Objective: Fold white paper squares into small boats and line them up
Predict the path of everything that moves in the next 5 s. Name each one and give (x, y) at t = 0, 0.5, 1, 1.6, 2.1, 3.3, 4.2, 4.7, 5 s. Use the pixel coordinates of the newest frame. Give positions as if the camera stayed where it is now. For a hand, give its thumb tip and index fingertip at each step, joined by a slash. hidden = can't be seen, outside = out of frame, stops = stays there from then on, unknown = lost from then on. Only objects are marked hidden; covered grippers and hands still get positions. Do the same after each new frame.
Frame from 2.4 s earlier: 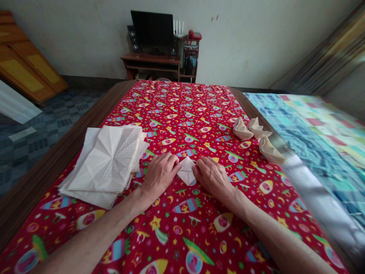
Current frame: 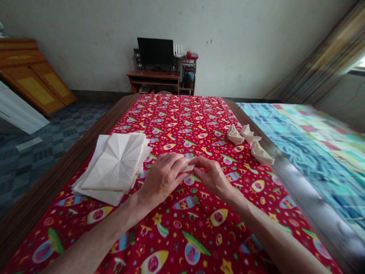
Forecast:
left hand: (187, 171)/(187, 163) (182, 177)/(187, 172) (186, 180)/(189, 182) (184, 169)/(183, 171) (185, 167)/(179, 170) (192, 185)/(198, 170) (191, 185)/(197, 171) (176, 185)/(183, 174) (178, 177)/(183, 168)
right hand: (191, 168)/(189, 168) (204, 174)/(195, 173) (196, 182)/(193, 181) (197, 176)/(199, 181) (198, 173)/(203, 180) (198, 169)/(203, 175) (202, 184)/(190, 173) (207, 184)/(196, 175) (197, 176)/(196, 175)

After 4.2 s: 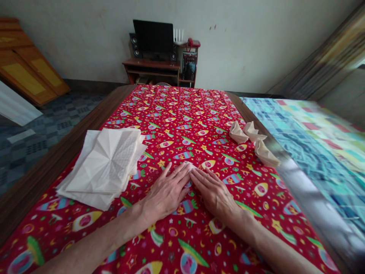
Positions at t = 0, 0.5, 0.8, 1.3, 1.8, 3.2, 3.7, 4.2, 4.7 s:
left hand: (189, 188)/(196, 172) (173, 188)/(181, 175) (175, 178)/(181, 169) (181, 174)/(181, 171) (188, 167)/(185, 151) (181, 171)/(180, 174) (182, 171)/(176, 172) (181, 171)/(175, 171) (182, 168)/(180, 169)
right hand: (201, 187)/(188, 175) (206, 186)/(195, 176) (195, 178)/(195, 177) (194, 172)/(194, 175) (191, 166)/(191, 170) (194, 170)/(194, 173) (192, 169)/(197, 173) (192, 169)/(196, 173) (189, 172)/(193, 180)

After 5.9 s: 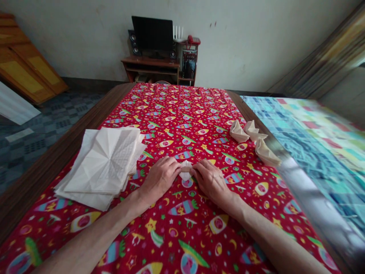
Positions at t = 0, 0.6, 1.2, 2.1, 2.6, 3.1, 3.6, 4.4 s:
white folded paper boat: (185, 170) (185, 170) (185, 170) (189, 172) (190, 161) (188, 165) (195, 167) (186, 167)
left hand: (181, 169)/(180, 170) (184, 166)/(177, 168) (175, 163)/(176, 164) (187, 164)/(186, 166) (176, 155)/(174, 157) (171, 161)/(170, 164) (191, 184)/(195, 168) (173, 178)/(177, 166)
right hand: (192, 170)/(193, 173) (188, 169)/(194, 171) (193, 171)/(198, 173) (194, 166)/(191, 170) (206, 157)/(203, 161) (206, 161)/(205, 165) (206, 163)/(205, 166) (202, 180)/(196, 171)

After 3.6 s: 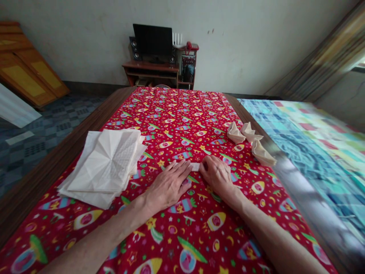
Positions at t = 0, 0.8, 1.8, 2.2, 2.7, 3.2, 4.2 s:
white folded paper boat: (193, 167) (185, 166) (184, 168) (187, 174) (190, 176) (188, 173) (264, 151)
left hand: (190, 183)/(194, 168) (172, 178)/(176, 166) (180, 164)/(185, 156) (182, 167)/(188, 158) (187, 170)/(190, 175) (187, 164)/(187, 175) (189, 169)/(189, 171)
right hand: (204, 163)/(204, 166) (200, 179)/(195, 171) (190, 173)/(192, 175) (191, 169)/(193, 174) (195, 169)/(198, 176) (193, 174)/(188, 169) (271, 147)/(266, 149)

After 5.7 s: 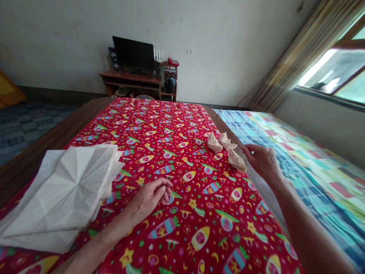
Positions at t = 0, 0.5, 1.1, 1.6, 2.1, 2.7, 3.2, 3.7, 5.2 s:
left hand: (170, 187)/(171, 189) (110, 196)/(118, 183) (82, 215)/(88, 196) (89, 218)/(96, 195) (87, 219)/(94, 193) (77, 209)/(85, 201) (85, 202)/(78, 211) (102, 209)/(92, 192) (76, 205)/(80, 200)
right hand: (240, 149)/(239, 153) (186, 186)/(191, 193) stops

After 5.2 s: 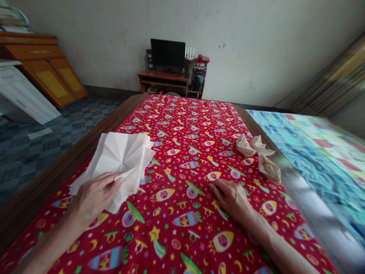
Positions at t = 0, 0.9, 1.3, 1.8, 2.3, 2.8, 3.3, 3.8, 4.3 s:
creased white paper sheet: (122, 164) (181, 172) (196, 175) (196, 184) (196, 182) (194, 177) (194, 177) (195, 174) (195, 174)
left hand: (121, 180)/(122, 177) (184, 189)/(184, 193) (201, 205)/(208, 190) (176, 189)/(185, 188) (178, 188)/(175, 195) (177, 180)/(172, 188) (177, 179)/(172, 182) (195, 198)/(205, 187) (195, 199)/(205, 188)
right hand: (212, 186)/(216, 193) (214, 188)/(211, 174) (218, 192)/(203, 189) (217, 196)/(206, 192) (216, 191)/(216, 200) (212, 180)/(216, 190) (211, 179)/(216, 188) stops

